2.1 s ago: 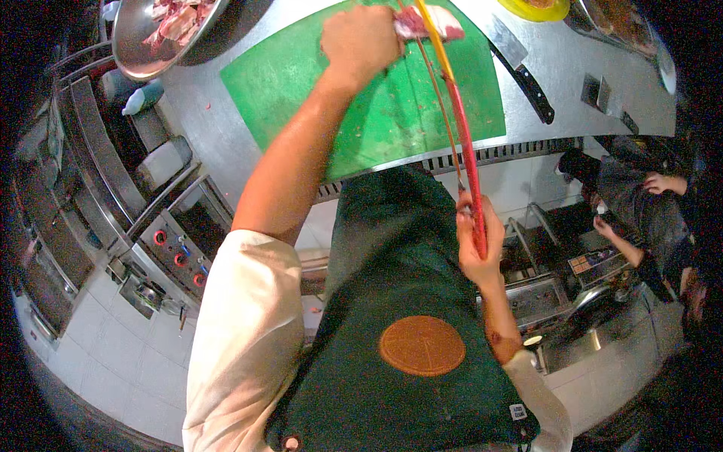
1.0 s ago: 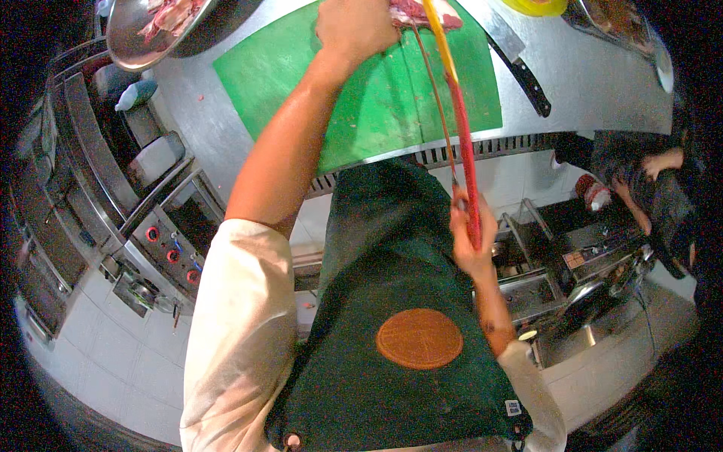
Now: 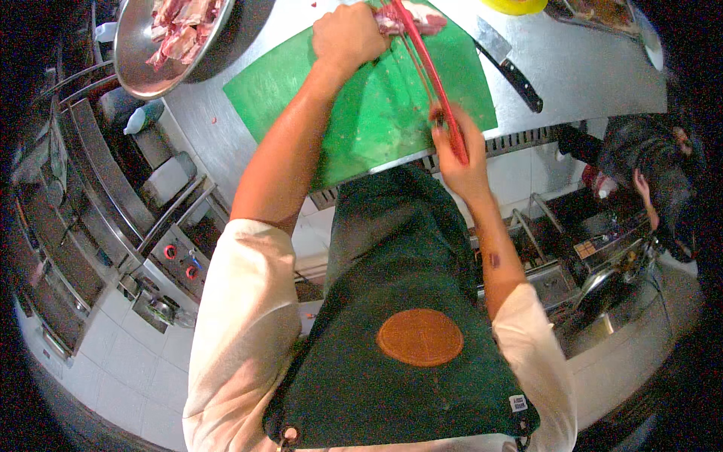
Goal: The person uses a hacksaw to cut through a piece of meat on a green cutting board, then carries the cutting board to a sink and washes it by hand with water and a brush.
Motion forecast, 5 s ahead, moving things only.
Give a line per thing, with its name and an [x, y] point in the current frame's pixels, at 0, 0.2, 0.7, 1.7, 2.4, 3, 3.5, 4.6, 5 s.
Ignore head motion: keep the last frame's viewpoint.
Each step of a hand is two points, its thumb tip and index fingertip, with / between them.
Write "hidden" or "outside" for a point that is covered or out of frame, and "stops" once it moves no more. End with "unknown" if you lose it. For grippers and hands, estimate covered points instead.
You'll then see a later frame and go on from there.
red and yellow hacksaw: [427, 62] [436, 81] [421, 56] [434, 44] [419, 60] [393, 49] stops
black-handled chef's knife: [504, 61] [504, 61] [504, 61] [504, 61] [504, 61] [468, 24] [466, 22] [278, 166] [390, 183]
long piece of bone-in meat: [391, 20] [394, 23] [390, 19] [329, 88] [340, 153] [332, 157] [327, 148] [370, 136] [369, 152]
small chunk of meat: hidden hidden hidden [360, 74] [369, 103] [350, 104] [342, 110] [354, 120] [354, 120]
left hand: [389, 31]/[368, 31] [381, 36]/[367, 29] [388, 23]/[366, 37] [345, 98]/[340, 84] [358, 134]/[355, 131] [338, 133]/[341, 144] [322, 122]/[336, 133] [354, 120]/[360, 131] [350, 125]/[361, 138]
right hand: [437, 129]/[433, 116] [455, 173]/[450, 158] [440, 126]/[435, 111] [484, 147]/[484, 124] [490, 136]/[477, 106] [513, 72]/[516, 54] [521, 76]/[527, 61] [394, 141]/[393, 130] [478, 168]/[467, 146]

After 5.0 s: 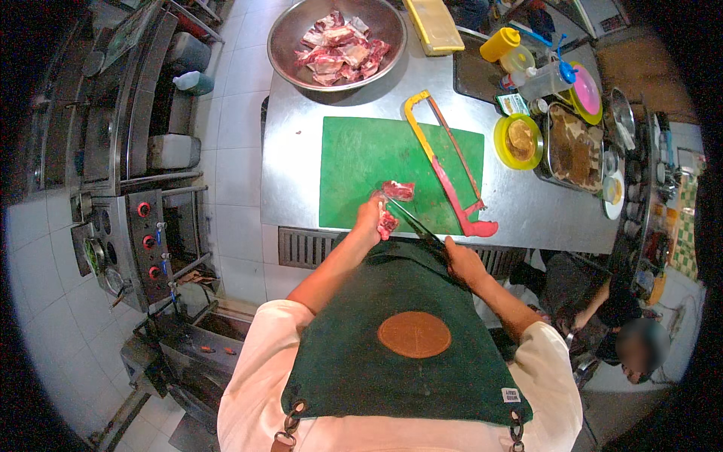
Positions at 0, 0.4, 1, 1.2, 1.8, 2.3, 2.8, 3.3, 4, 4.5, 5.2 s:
black-handled chef's knife: [420, 228] [386, 193] [408, 159] [394, 161] [339, 173] [339, 173] [430, 171] [448, 170] [430, 170] [421, 179] [391, 186]
long piece of bone-in meat: [385, 219] [383, 227] [343, 201] [342, 195] [336, 199] [344, 186] [361, 172] [368, 179] [384, 169] [369, 158] [376, 162]
small chunk of meat: [399, 191] [399, 191] [399, 191] [399, 191] [399, 149] [335, 69] stops
left hand: [382, 195]/[385, 208] [393, 208]/[390, 223] [333, 179]/[354, 186] [336, 178]/[343, 175] [335, 197]/[338, 191] [345, 198]/[347, 181] [359, 192]/[356, 166] [361, 194]/[357, 180] [379, 171]/[380, 170] [367, 163]/[360, 159] [369, 176]/[360, 162]
right hand: [452, 259]/[449, 242] [416, 228]/[415, 218] [447, 190]/[449, 179] [436, 190]/[441, 178] [394, 154]/[407, 146] [390, 177]/[392, 161] [460, 210]/[464, 196] [460, 210]/[465, 202] [434, 214]/[436, 202] [425, 217]/[431, 206] [417, 222]/[421, 213]

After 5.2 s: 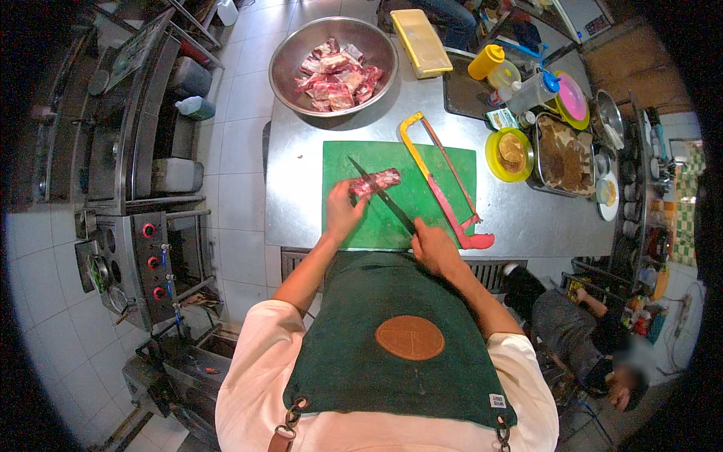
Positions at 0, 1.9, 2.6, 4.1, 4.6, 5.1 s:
black-handled chef's knife: [386, 199] [368, 181] [371, 186] [463, 167] [470, 181] [470, 181]
long piece of bone-in meat: [374, 183] [380, 185] [377, 185] [391, 182] [365, 191] [375, 203]
left hand: [367, 196]/[358, 184] [373, 198]/[366, 191] [368, 194]/[363, 188] [396, 191]/[388, 169] [357, 185]/[351, 179] [370, 214]/[369, 191]
right hand: [415, 238]/[419, 229] [404, 223]/[406, 216] [402, 223]/[405, 215] [477, 203]/[484, 197] [473, 241]/[477, 221] [478, 254]/[477, 234]

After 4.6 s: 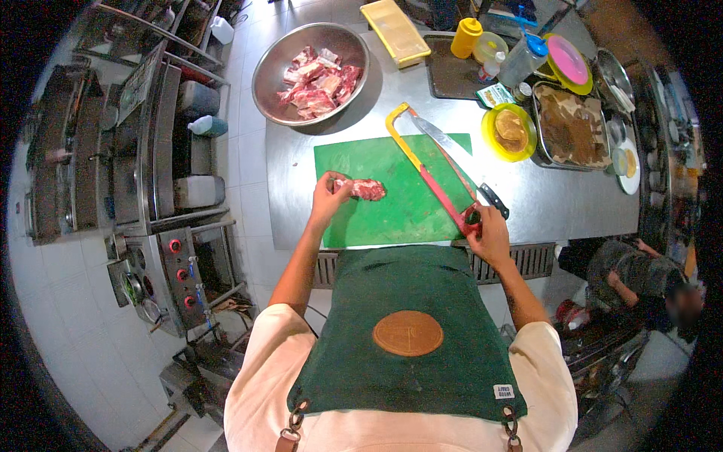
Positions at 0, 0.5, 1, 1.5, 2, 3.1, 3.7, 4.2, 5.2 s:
red and yellow hacksaw: [433, 175] [434, 176] [420, 175] [427, 160] [428, 194] [416, 198] [420, 200] [420, 203] [428, 224]
long piece of bone-in meat: [361, 189] [371, 199] [378, 189] [397, 187] [404, 180] stops
left hand: [353, 184]/[348, 178] [368, 211]/[363, 188] [377, 199]/[374, 184] [389, 182]/[386, 181] [392, 166]/[393, 175] [395, 164]/[393, 174] [395, 161]/[395, 179] [394, 161]/[393, 174] [391, 156]/[389, 172]
right hand: [478, 229]/[480, 208] [486, 243]/[482, 222] [449, 247]/[457, 215] [444, 257]/[454, 239] [439, 263]/[440, 254] [426, 251]/[426, 242] [430, 254]/[429, 244] [430, 253]/[428, 242] [441, 291]/[438, 281]

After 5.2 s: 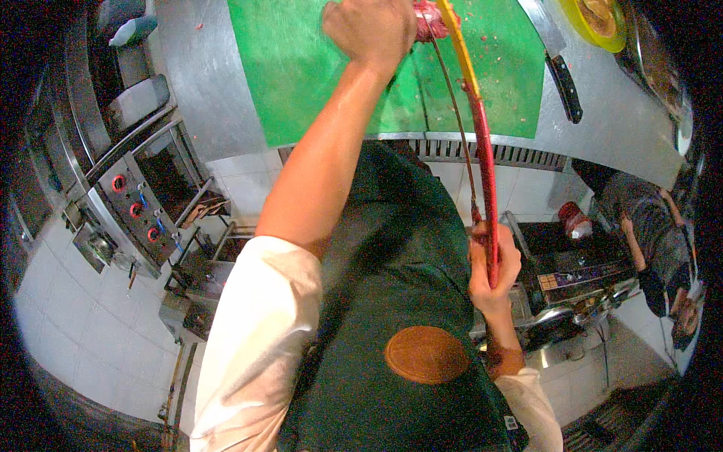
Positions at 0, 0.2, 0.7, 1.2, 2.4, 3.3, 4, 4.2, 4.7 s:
red and yellow hacksaw: [474, 113] [454, 62] [472, 92] [477, 100] [474, 89] [459, 65] [461, 65] [478, 109] [474, 80]
long piece of bone-in meat: [425, 21] [425, 19] [425, 18] [430, 20] [437, 27] [429, 22] [432, 25] [425, 24] [440, 26]
left hand: outside/[380, 7] outside/[385, 6] outside/[385, 2] outside/[391, 3] outside/[396, 4] outside/[393, 4] outside/[393, 5] outside/[389, 3] outside/[403, 10]
right hand: [475, 229]/[474, 212] [462, 152]/[461, 134] [474, 198]/[471, 183] [478, 212]/[478, 196] [477, 178]/[477, 158] [473, 146]/[469, 124] [468, 137]/[467, 114] [483, 217]/[484, 200] [479, 164]/[477, 145]

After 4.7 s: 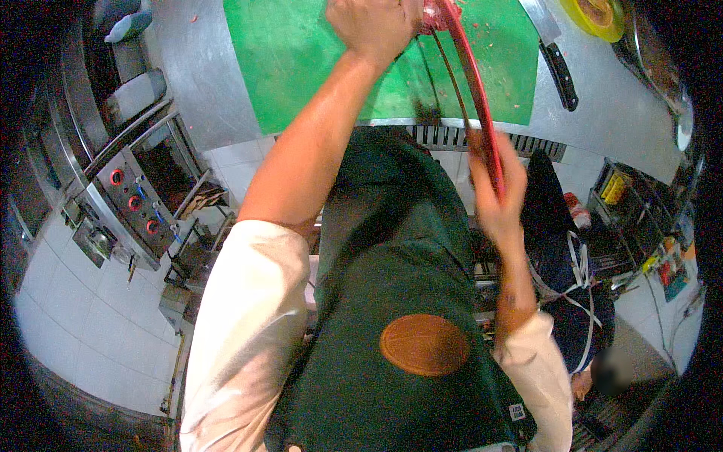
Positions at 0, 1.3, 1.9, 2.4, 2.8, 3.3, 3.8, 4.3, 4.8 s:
red and yellow hacksaw: [467, 68] [445, 50] [470, 90] [453, 53] [457, 52] [449, 53] [454, 36] [461, 39] outside
long piece of bone-in meat: [432, 15] [425, 5] [422, 8] [427, 8] [430, 10] [426, 8] outside [330, 45] [319, 32]
left hand: outside/[394, 0] outside outside outside outside outside outside [318, 8]/[346, 30] [314, 27]/[285, 59]
right hand: [473, 152]/[470, 132] [457, 121]/[452, 104] [479, 191]/[477, 172] [464, 136]/[461, 116] [458, 136]/[458, 114] [463, 119]/[461, 92] [496, 202]/[498, 182] [503, 191]/[507, 160] [487, 111]/[486, 67]

